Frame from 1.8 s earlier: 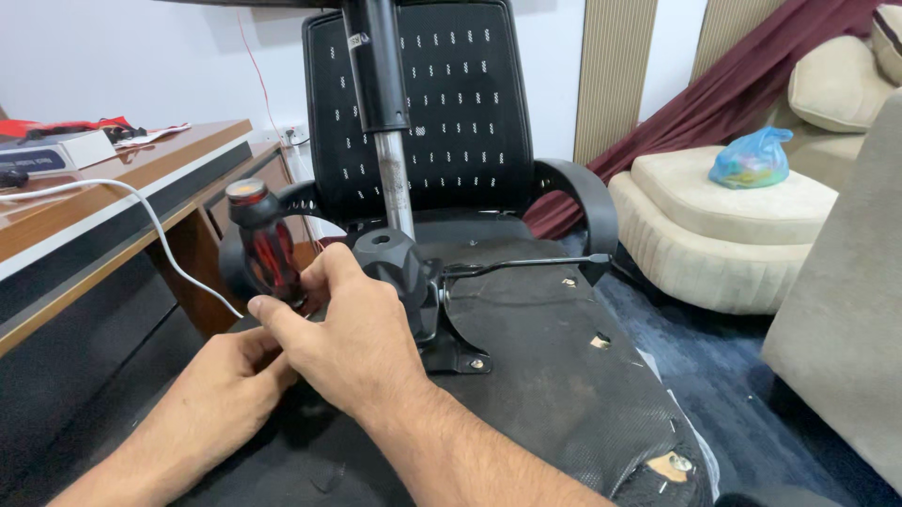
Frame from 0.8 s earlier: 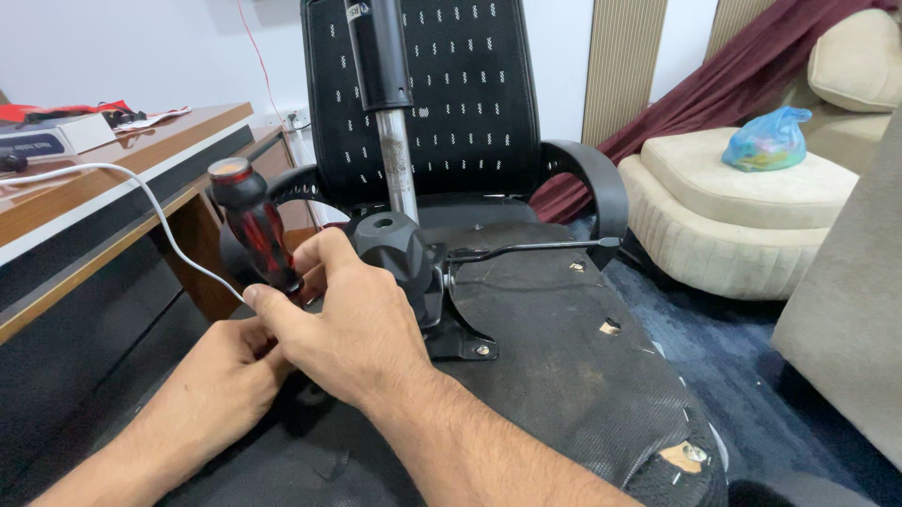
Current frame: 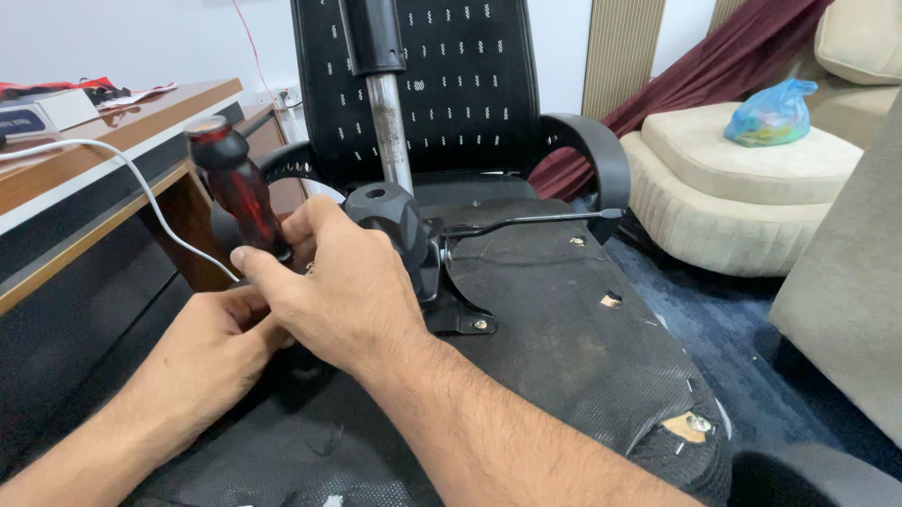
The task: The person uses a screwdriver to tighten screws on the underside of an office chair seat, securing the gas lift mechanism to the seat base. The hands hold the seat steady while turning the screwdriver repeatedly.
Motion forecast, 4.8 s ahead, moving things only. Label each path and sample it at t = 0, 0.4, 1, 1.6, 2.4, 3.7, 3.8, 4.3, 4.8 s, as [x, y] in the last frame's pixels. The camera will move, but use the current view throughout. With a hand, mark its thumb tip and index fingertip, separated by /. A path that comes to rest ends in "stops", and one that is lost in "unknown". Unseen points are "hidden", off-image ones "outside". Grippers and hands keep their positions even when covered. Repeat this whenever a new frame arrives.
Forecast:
red and black screwdriver: [249, 208] [238, 209] [242, 217] [243, 208] [232, 213] [236, 212] [242, 211] [235, 213] [245, 204]
left hand: [293, 315]/[297, 344] [291, 309]/[299, 334] [301, 306]/[297, 339] [285, 319]/[290, 346] [284, 316]/[287, 346] [294, 315]/[291, 339] [298, 313]/[302, 335] [299, 313]/[297, 332] [306, 304]/[306, 320]
right hand: [248, 259]/[292, 241] [251, 260]/[278, 232] [254, 276]/[294, 249] [245, 270]/[280, 243] [243, 272]/[283, 242] [245, 268]/[268, 244] [245, 265]/[287, 244] [235, 265]/[269, 241] [248, 254]/[285, 230]

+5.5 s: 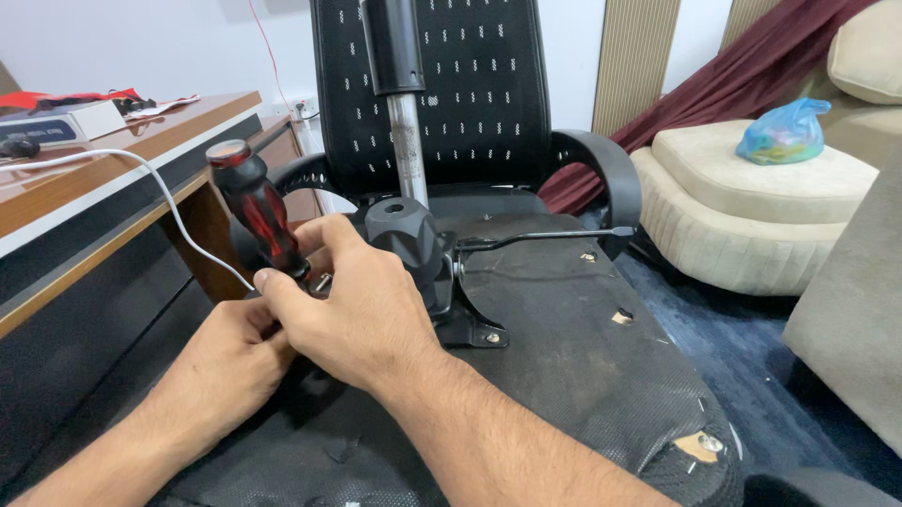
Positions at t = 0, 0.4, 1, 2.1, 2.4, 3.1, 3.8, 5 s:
red and black screwdriver: [268, 228] [285, 227] [277, 214] [296, 240] [289, 236] [278, 230] [254, 247] [284, 214]
left hand: [318, 319]/[312, 352] [318, 320]/[321, 340] [309, 321]/[326, 340] [319, 341]/[324, 370] [325, 337]/[320, 367] [325, 336]/[325, 355] [318, 334]/[307, 369] [318, 318]/[326, 339]
right hand: [273, 281]/[304, 250] [278, 277]/[318, 251] [289, 271]/[300, 246] [278, 278]/[293, 260] [284, 280]/[297, 252] [287, 278]/[291, 248] [254, 292]/[288, 267] [280, 268]/[304, 250]

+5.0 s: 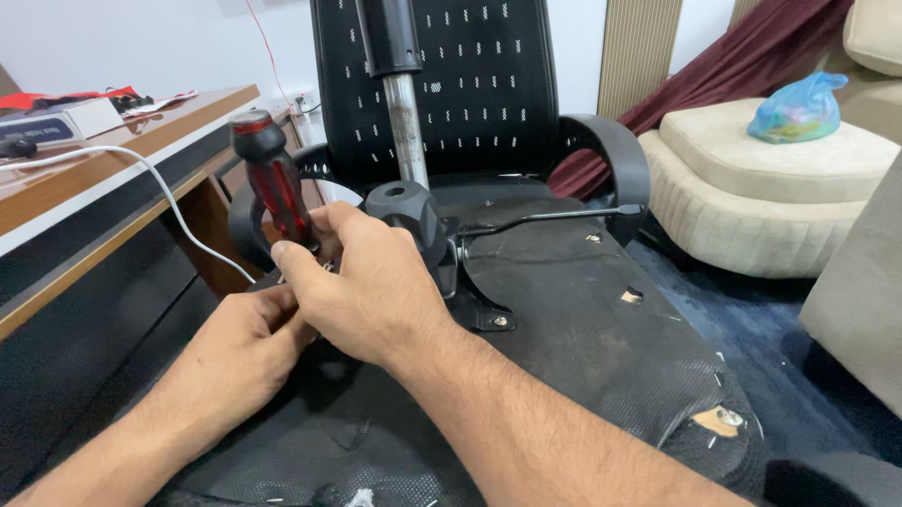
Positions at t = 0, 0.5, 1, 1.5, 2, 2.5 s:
red and black screwdriver: [282, 200] [268, 212] [276, 210] [274, 205] [280, 197] [266, 201]
left hand: [322, 308]/[331, 330] [326, 307]/[323, 338] [320, 320]/[320, 346] [320, 313]/[328, 338] [322, 291]/[335, 320] [323, 301]/[332, 327]

